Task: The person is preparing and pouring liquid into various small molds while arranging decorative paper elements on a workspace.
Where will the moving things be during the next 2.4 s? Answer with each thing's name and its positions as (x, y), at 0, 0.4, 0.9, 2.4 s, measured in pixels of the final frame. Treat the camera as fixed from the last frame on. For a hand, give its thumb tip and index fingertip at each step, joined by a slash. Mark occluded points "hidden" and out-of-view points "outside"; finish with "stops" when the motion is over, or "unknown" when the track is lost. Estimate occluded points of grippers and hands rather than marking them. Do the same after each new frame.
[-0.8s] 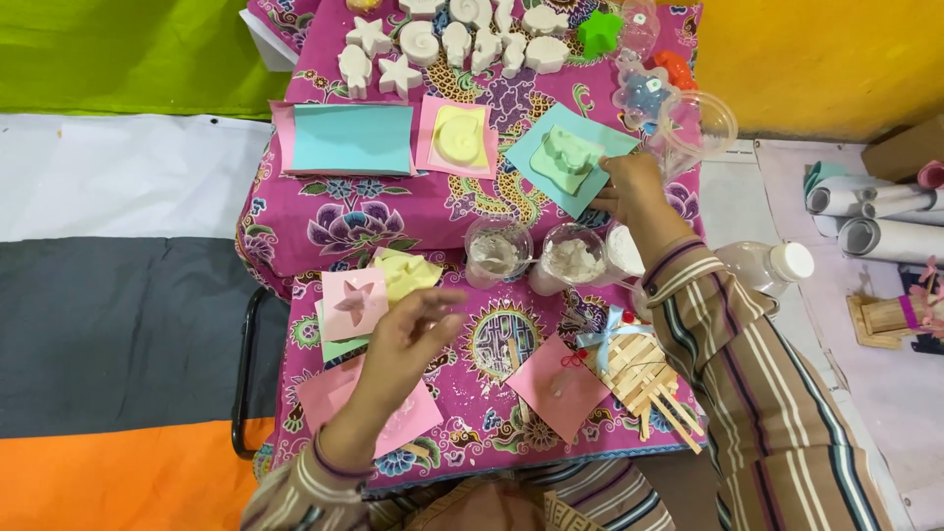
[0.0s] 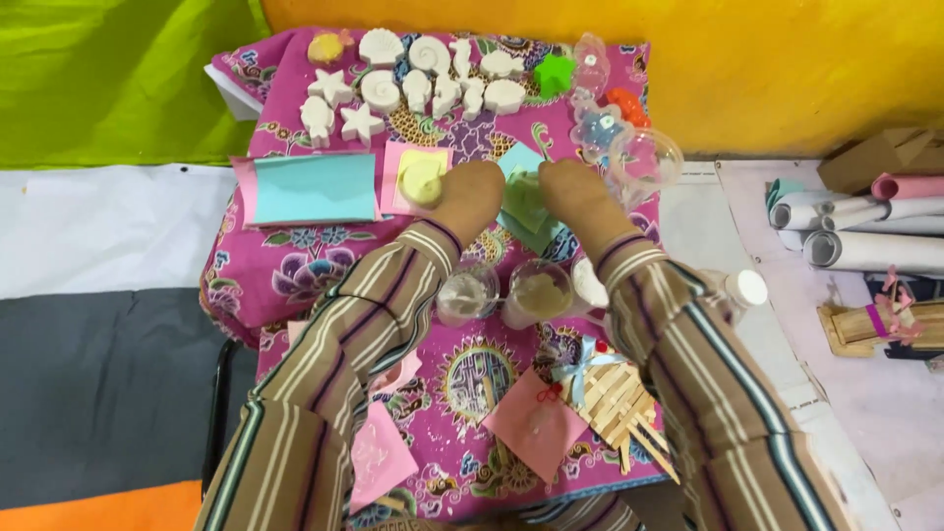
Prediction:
teal paper square: (527, 199) (520, 198) (540, 190) (551, 201)
pale green mold: (525, 199) (520, 195) (533, 186) (548, 198)
empty clear plastic cup: (640, 165) (640, 165) (623, 185) (627, 185)
left hand: (487, 194)/(487, 191) (481, 168)/(480, 170) (498, 161)/(504, 147) (420, 150)/(426, 159)
right hand: (550, 187)/(549, 186) (546, 174)/(548, 162) (573, 164)/(600, 103) (596, 190)/(622, 103)

